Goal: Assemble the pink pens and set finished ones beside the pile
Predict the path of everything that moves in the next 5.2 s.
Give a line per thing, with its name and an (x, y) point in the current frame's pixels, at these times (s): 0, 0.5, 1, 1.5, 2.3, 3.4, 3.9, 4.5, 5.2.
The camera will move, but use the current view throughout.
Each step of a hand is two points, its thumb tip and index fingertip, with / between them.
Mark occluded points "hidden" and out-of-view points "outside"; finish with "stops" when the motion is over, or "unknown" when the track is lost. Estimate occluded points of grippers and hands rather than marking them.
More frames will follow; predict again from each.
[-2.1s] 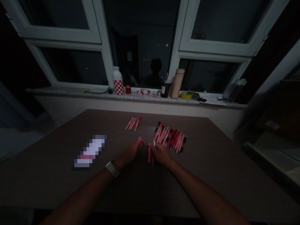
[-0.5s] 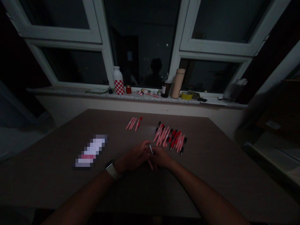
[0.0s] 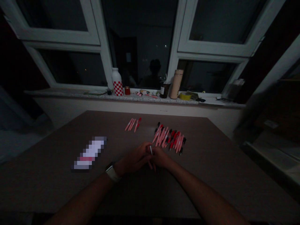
pink pen: (150, 164) (149, 157) (148, 144) (145, 140) (143, 138) (147, 146) stops
white pen refill: (151, 150) (154, 145) (157, 143) (152, 140) (151, 140) hidden hidden hidden hidden
left hand: (150, 157)/(154, 148) (149, 150)/(148, 144) (149, 149)/(148, 145) (143, 140)/(145, 139) (140, 139)/(143, 138) (145, 142)/(144, 146) stops
right hand: (145, 155)/(146, 158) (147, 146)/(148, 152) (151, 141)/(150, 146) (150, 143)/(149, 149) (152, 143)/(149, 146) (148, 148)/(146, 148) (148, 149)/(147, 150) (147, 151)/(147, 149) (151, 152)/(147, 147)

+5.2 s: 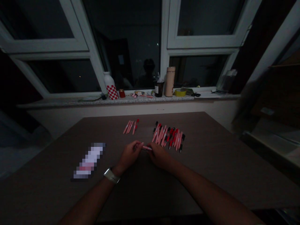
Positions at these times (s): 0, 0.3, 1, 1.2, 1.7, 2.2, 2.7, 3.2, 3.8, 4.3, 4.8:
pink pen: (147, 148) (147, 148) (148, 149) (148, 148) (146, 145) (145, 143) (145, 144) (145, 143) (146, 144) (146, 144) (145, 141)
left hand: (143, 144)/(143, 146) (144, 146)/(144, 143) (144, 146)/(144, 147) (144, 146)/(145, 146) (140, 141)/(139, 142) (139, 139)/(137, 140) (139, 140)/(137, 141) (139, 139)/(139, 145) (140, 141)/(139, 143) (140, 141)/(139, 142) (134, 137)/(139, 137)
right hand: (151, 153)/(146, 148) (149, 153)/(146, 147) (149, 152)/(146, 147) (149, 152)/(146, 147) (149, 147)/(150, 143) (150, 143)/(152, 144) (151, 141)/(153, 149) (151, 143)/(152, 143) (151, 141)/(154, 148) (152, 140)/(157, 150) (154, 138)/(155, 148)

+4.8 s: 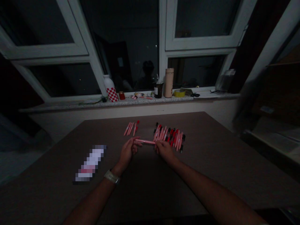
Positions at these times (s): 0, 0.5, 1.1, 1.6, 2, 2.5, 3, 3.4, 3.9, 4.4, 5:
pink pen: (146, 142) (150, 137) (149, 137) (148, 138) (147, 138) (147, 139) (146, 139) (144, 143) (142, 143) (141, 143) (139, 137)
left hand: (134, 138)/(139, 138) (133, 137)/(138, 142) (137, 140)/(141, 139) (139, 141)/(144, 143) (139, 143)/(147, 145) (142, 144)/(148, 146) (139, 141)/(146, 145) (137, 139)/(139, 145) (135, 141)/(138, 144) (143, 143)/(143, 142) unknown
right hand: (155, 139)/(156, 149) (158, 136)/(157, 146) (158, 136)/(157, 146) (158, 137)/(157, 147) (157, 137)/(157, 147) (157, 138)/(158, 148) (157, 138)/(157, 148) (155, 141)/(156, 150) (154, 142)/(156, 150) (150, 145)/(153, 149) (151, 144)/(152, 146)

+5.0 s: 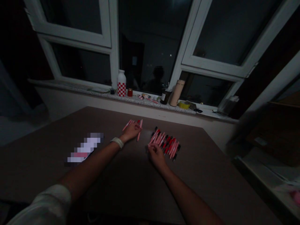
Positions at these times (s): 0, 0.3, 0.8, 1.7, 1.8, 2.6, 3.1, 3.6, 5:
pink pen: (139, 135) (138, 133) (138, 132) (139, 129) stops
pink pen: hidden hidden hidden (148, 148) (148, 148) (148, 135) (147, 144) (150, 147) (145, 151)
right hand: (148, 145)/(148, 147) (148, 146)/(147, 147) (147, 147)/(147, 148) (155, 143)/(154, 144) (155, 143)/(154, 144) (147, 145)/(148, 143) (143, 148)/(144, 149) (143, 150)/(142, 150) (144, 148)/(144, 153)

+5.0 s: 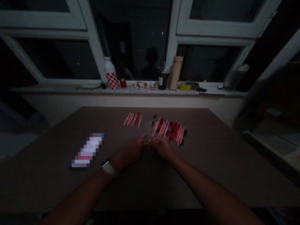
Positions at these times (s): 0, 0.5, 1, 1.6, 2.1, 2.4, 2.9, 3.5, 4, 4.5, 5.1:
left hand: (144, 145)/(148, 135) (137, 135)/(138, 130) (139, 135)/(139, 131) (142, 141)/(143, 134) (143, 145)/(147, 139) (143, 144)/(146, 139) (143, 143)/(146, 140) (142, 139)/(145, 138) (142, 139)/(144, 136) stops
right hand: (148, 141)/(149, 146) (151, 136)/(152, 143) (151, 137)/(152, 140) (149, 144)/(151, 150) (148, 146)/(151, 153) (147, 147)/(148, 152) (147, 145)/(149, 150) (149, 147)/(148, 147) (149, 145)/(148, 147) (149, 147)/(147, 145) (148, 146)/(145, 146)

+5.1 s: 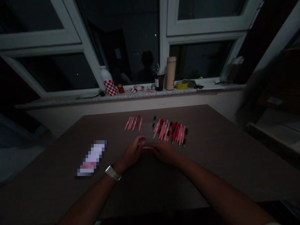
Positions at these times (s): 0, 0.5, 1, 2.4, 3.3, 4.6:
pink pen: (148, 148) (148, 146) (147, 144) (142, 142) (139, 145) (143, 146)
white pen refill: hidden hidden (152, 144) (149, 143) (148, 147) (147, 148)
left hand: (144, 142)/(145, 138) (142, 140)/(142, 136) (145, 145)/(149, 144) (142, 142)/(141, 141) (139, 145)/(140, 145) (140, 148)/(143, 147)
right hand: (150, 149)/(148, 149) (153, 148)/(150, 147) (155, 144)/(154, 144) (155, 145)/(153, 145) (158, 143)/(155, 143) (158, 143)/(152, 143)

